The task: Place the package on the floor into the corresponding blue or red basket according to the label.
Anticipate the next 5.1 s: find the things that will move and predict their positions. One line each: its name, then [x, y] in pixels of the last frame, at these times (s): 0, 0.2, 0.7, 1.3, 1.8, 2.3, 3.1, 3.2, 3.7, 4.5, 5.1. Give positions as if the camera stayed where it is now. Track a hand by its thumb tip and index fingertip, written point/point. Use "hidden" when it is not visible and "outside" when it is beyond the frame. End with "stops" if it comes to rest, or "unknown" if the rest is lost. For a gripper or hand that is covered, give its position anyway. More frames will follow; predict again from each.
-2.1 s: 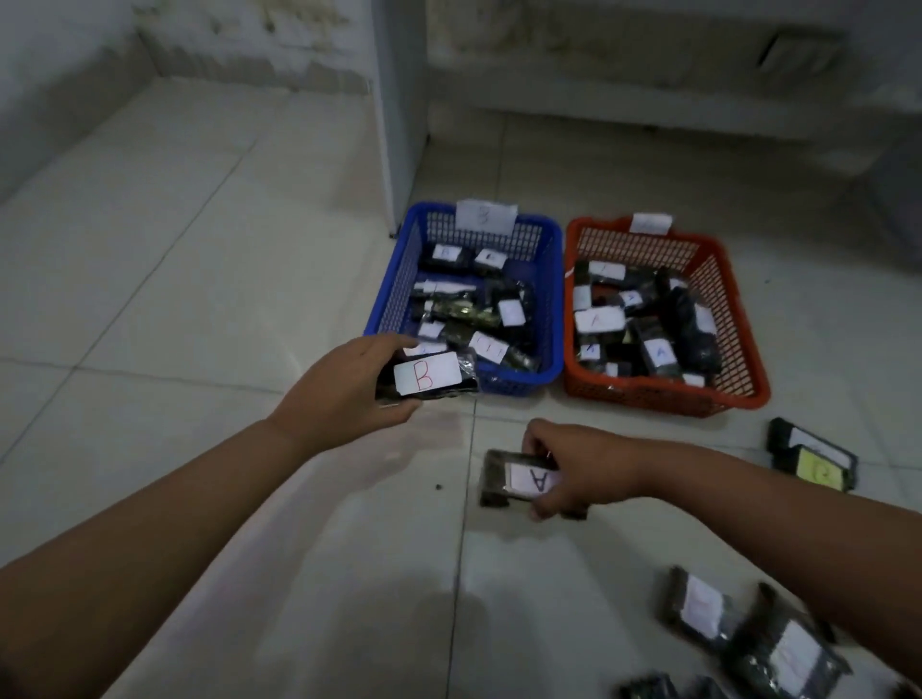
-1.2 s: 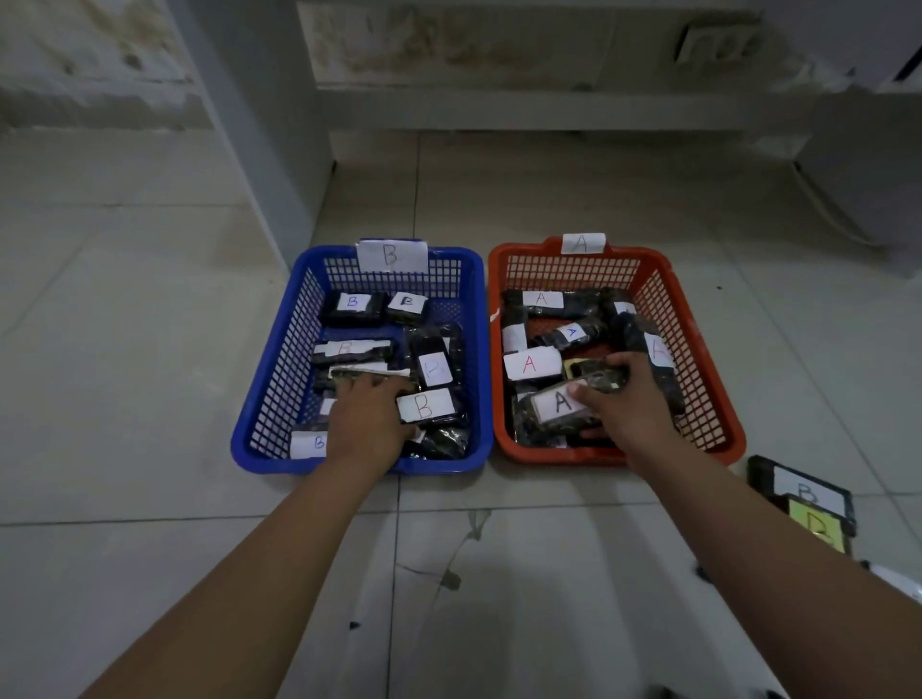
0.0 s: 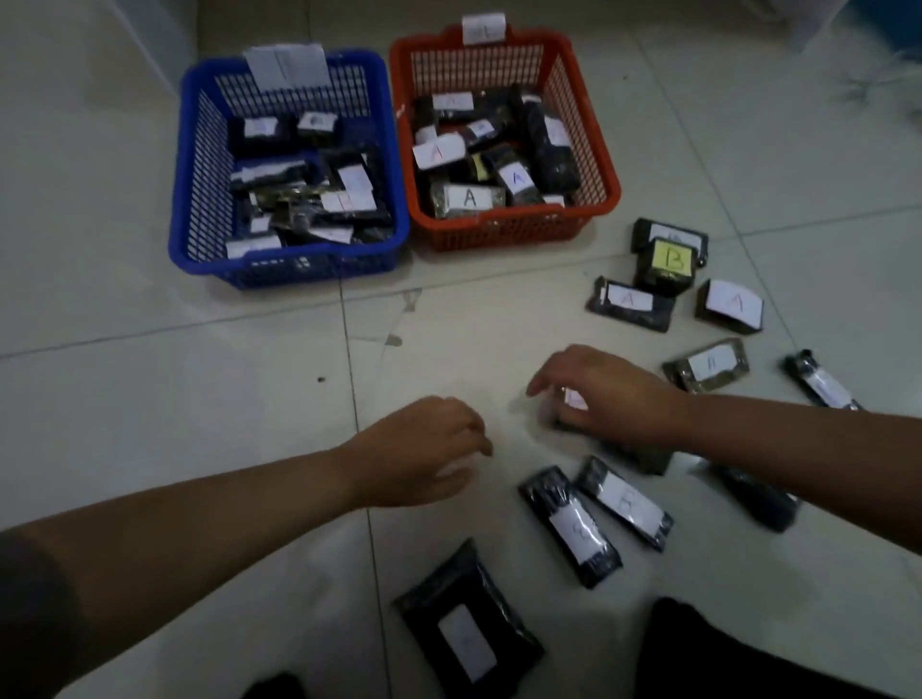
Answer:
large black pouch with A label: [468, 634] [479, 645] [475, 490] [455, 355] [404, 200] [391, 84] [473, 90] [473, 88] [465, 94] stops
long dark packet with B label: [571, 526] [571, 526] [571, 526] [545, 455] [526, 225] [541, 14] [534, 102] [528, 102] [363, 121] [241, 184] [238, 193]
left hand: [476, 467]/[486, 448] [451, 655]/[508, 570] [445, 511]/[468, 448] [436, 395]/[422, 321] [395, 246]/[364, 163] [383, 134]/[360, 49] [464, 121]/[450, 69] [467, 114]/[458, 66] [336, 155]/[337, 121] [213, 181]/[214, 169] [232, 196]/[240, 181]
right hand: [548, 403]/[527, 388] [560, 491]/[540, 478] [601, 491]/[599, 466] [557, 492]/[553, 422] [528, 249]/[510, 182] [547, 4]/outside [482, 115]/[506, 81] [478, 113]/[499, 79] [334, 120]/[374, 36] [300, 257]/[315, 244] [305, 235]/[305, 210]

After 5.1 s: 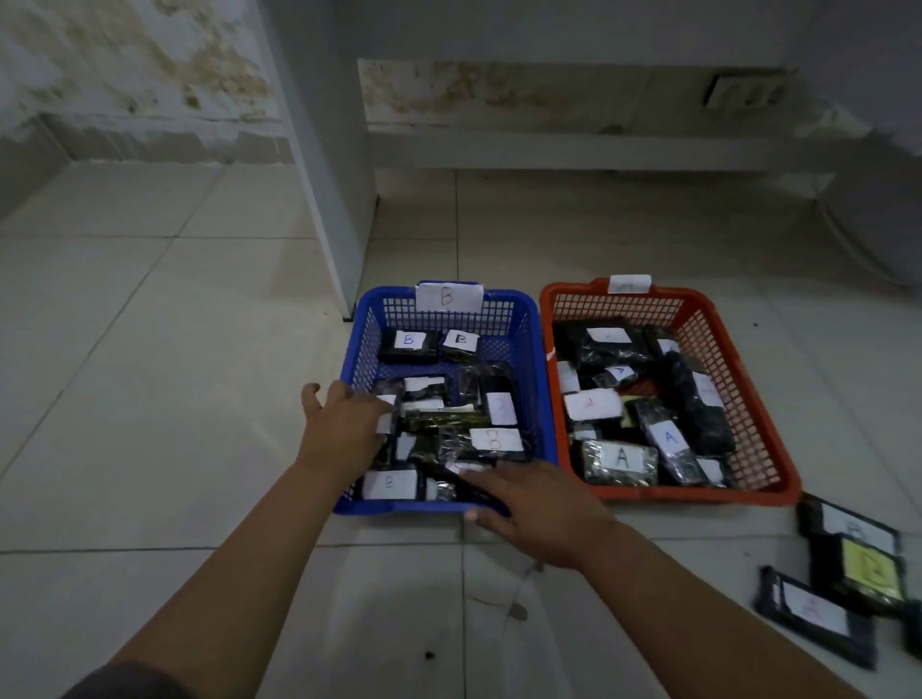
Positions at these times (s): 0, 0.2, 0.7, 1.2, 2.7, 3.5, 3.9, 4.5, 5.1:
black box with yellow B label: [864, 572] [864, 572] [864, 572] [858, 569] [410, 362] [413, 381] stops
flat black packet with black B label: [853, 526] [853, 526] [853, 526] [847, 527] [489, 380] [483, 392] stops
small square packet with red B label: outside outside outside outside outside outside outside outside [755, 603]
left hand: [381, 426]/[390, 410] [510, 397]/[515, 386] [886, 565]/[893, 541] [867, 605]/[852, 526] [423, 391]/[408, 340] [584, 417]/[579, 393] outside outside [753, 648]/[770, 569]
right hand: [465, 511]/[457, 464] [602, 507]/[583, 482] outside [898, 566]/[891, 502] [498, 401]/[496, 345] [634, 477]/[619, 449] outside/[905, 688] outside outside/[835, 691]

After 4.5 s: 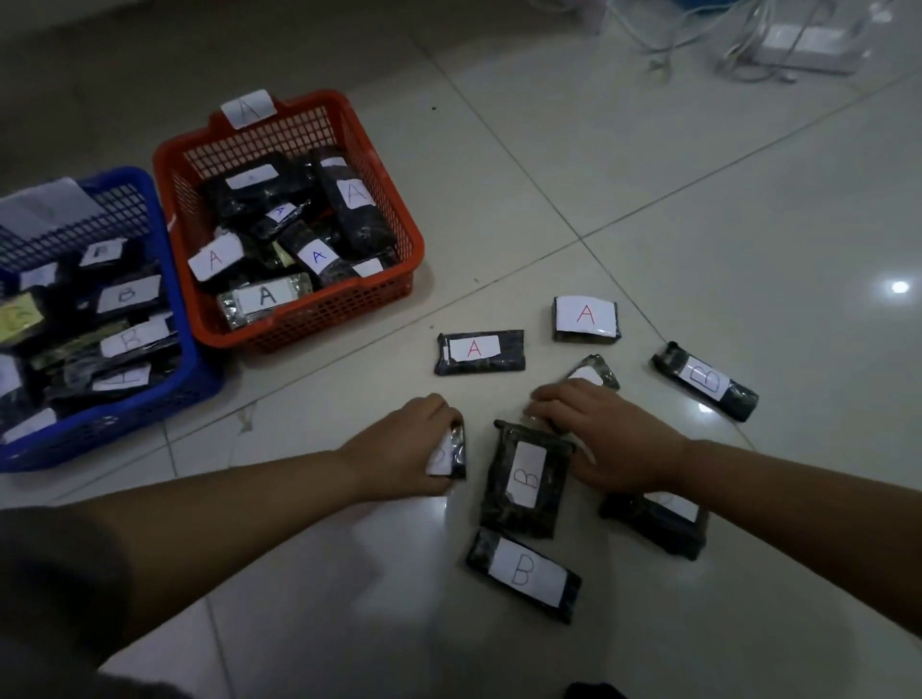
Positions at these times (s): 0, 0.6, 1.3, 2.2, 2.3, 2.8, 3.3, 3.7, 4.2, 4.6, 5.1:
small square packet with red B label: [447, 451] [354, 365] outside outside stops
olive pouch with red B label: [526, 477] [482, 429] [124, 245] [116, 374] stops
long flat packet with red B label: [524, 574] [524, 574] [524, 574] [524, 574] [524, 574] [524, 574] [537, 587] [487, 448] [298, 274] [129, 307] [44, 297]
olive packet with blue A label: [588, 379] [588, 379] [588, 379] [588, 379] [588, 379] [588, 379] [588, 379] [564, 398] [473, 358] [270, 235] [235, 277]
left hand: [456, 480]/[461, 426] [364, 401]/[369, 331] outside [29, 382]/[27, 350] [54, 355]/[51, 323] [423, 400]/[436, 374] [501, 618]/[530, 562] [475, 463]/[493, 428] [280, 305]/[274, 249] [114, 337]/[100, 300] [45, 331]/outside
right hand: [564, 457]/[524, 405] [493, 466]/[465, 398] [111, 294]/[103, 197] [106, 348]/[88, 304] [126, 341]/[107, 298] [518, 380]/[501, 369] [608, 432]/[589, 396] [574, 414]/[539, 344] [482, 390]/[470, 345] [277, 271]/[257, 207] [215, 291]/[207, 229]

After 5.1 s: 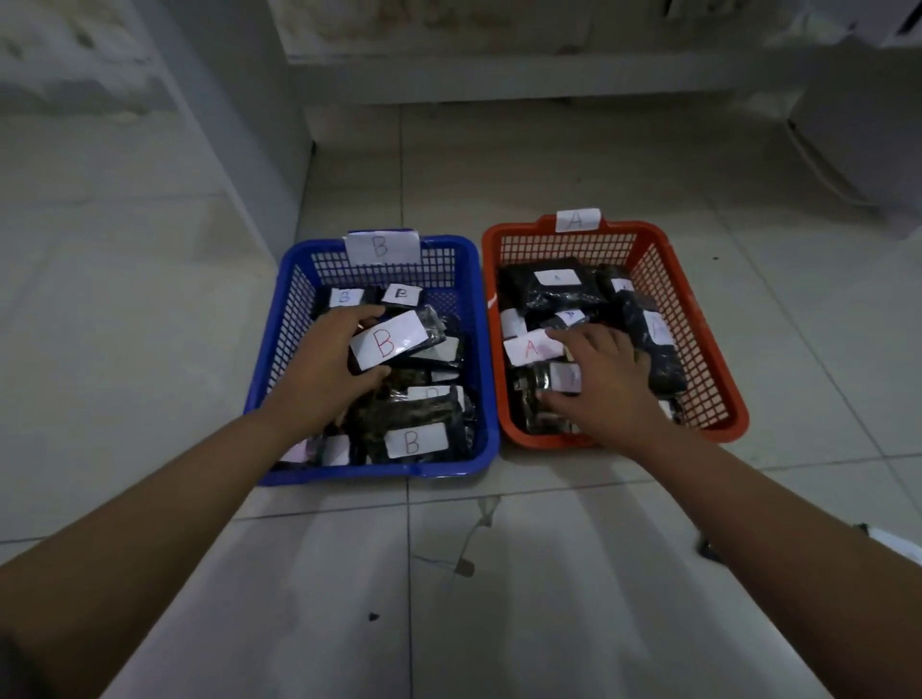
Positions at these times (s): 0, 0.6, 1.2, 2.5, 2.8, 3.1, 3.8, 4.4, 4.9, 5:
long flat packet with red B label: [393, 339] [332, 326] [333, 349] hidden hidden [335, 356] stops
olive packet with blue A label: [555, 382] [577, 385] stops
flat black packet with red A label: [752, 546] [752, 546] [752, 546] [779, 556] [809, 553] [754, 459] [575, 280] [569, 289] [555, 293] [555, 293]
small black box with red A label: [914, 571] [914, 571] [914, 571] [914, 571] [905, 565] [873, 557] [628, 305] [612, 317] stops
left hand: [387, 371]/[379, 311] [329, 354]/[315, 312] [335, 360]/[313, 286] [785, 602]/[775, 518] [811, 588]/[805, 525] [754, 495]/[750, 423] [580, 299]/[554, 250] [573, 308]/[559, 260] [720, 382]/[727, 357] [775, 449]/[785, 423]
right hand: [539, 391]/[552, 331] [388, 454]/[404, 387] [383, 455]/[401, 387] outside [896, 607]/outside [881, 593]/[883, 516] [623, 326]/[639, 274] [614, 337]/[625, 298] [816, 472]/[818, 419] [890, 540]/[894, 486]

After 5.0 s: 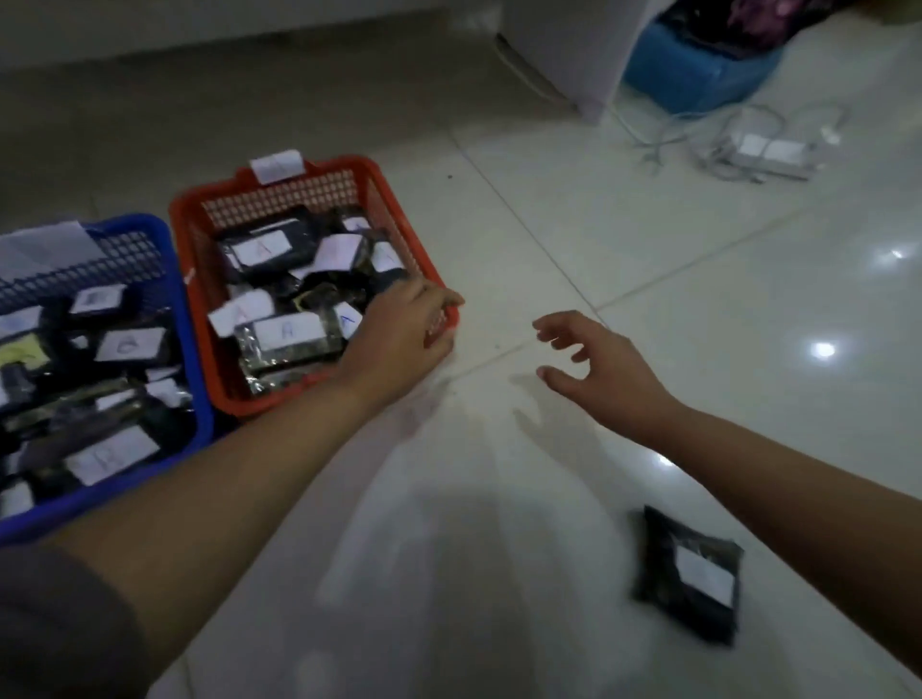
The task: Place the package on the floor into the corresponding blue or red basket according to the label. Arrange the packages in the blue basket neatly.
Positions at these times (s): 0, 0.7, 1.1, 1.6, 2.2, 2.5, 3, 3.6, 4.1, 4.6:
large dark pouch with B label: [691, 574] [705, 580] [626, 507] [214, 345] outside [23, 282] [96, 287] [93, 295] stops
slim black packet with B label: hidden [718, 450] [678, 438] [461, 361] [91, 290] [125, 329] [107, 329] [111, 349] stops
left hand: [449, 331]/[456, 306] [696, 628]/[699, 519] [617, 533]/[617, 472] [217, 401]/[175, 299] outside [39, 315]/outside [105, 314]/[89, 262] outside outside [26, 337]/[47, 332]
right hand: [538, 372]/[531, 329] [745, 469]/[747, 425] [688, 460]/[692, 425] [438, 383]/[447, 337] [45, 307]/[102, 264] [95, 335]/[130, 304] [69, 347]/[97, 298] [82, 314]/[111, 322] [52, 306]/[48, 299] [84, 307]/[70, 294]

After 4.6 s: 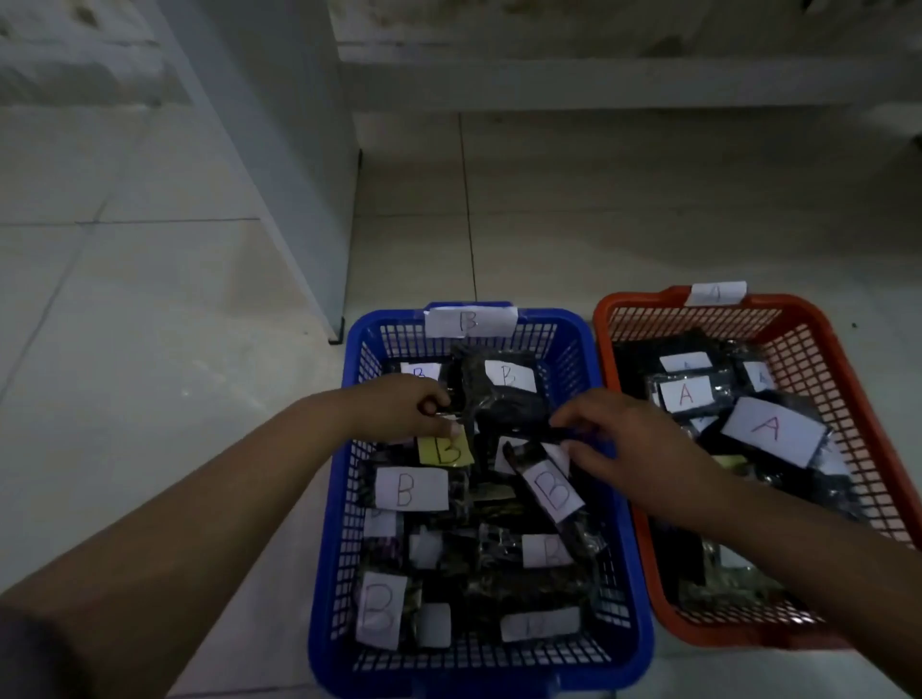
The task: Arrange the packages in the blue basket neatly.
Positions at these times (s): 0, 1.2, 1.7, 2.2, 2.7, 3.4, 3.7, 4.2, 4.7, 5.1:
long flat packet with red B label: [416, 489] [393, 492] [396, 478] [400, 465] [400, 465] [400, 465] [400, 465] [400, 465] [400, 465] [379, 494]
large dark pouch with B label: [506, 388] [574, 334] [580, 345] [582, 355] [594, 350] [591, 351] [552, 339] [532, 357] [521, 376] [511, 392]
small black box with bold B label: [489, 379] [489, 379] [496, 378] [461, 367] [394, 414] [394, 414] [394, 414] [394, 414] [394, 414] hidden
shiny purplish pouch with red B label: hidden [523, 424] [523, 424] [523, 424] [523, 424] [511, 402] [501, 409] [476, 395] [505, 366] [576, 372]
left hand: [462, 426]/[454, 406] [492, 464]/[469, 431] [492, 396]/[497, 361] [471, 392]/[471, 319] [465, 363]/[479, 359] [482, 398]/[493, 383] [457, 418]/[472, 408] [436, 386]/[451, 378] [468, 337]/[487, 311] [462, 477]/[463, 394]
right hand: [559, 444]/[544, 422] [572, 371]/[596, 304] [584, 382]/[598, 315] [586, 396]/[597, 321] [598, 393]/[611, 315] [596, 397]/[610, 315] [546, 382]/[567, 309] [522, 385]/[516, 357] [561, 341]/[540, 334] [610, 382]/[604, 375]

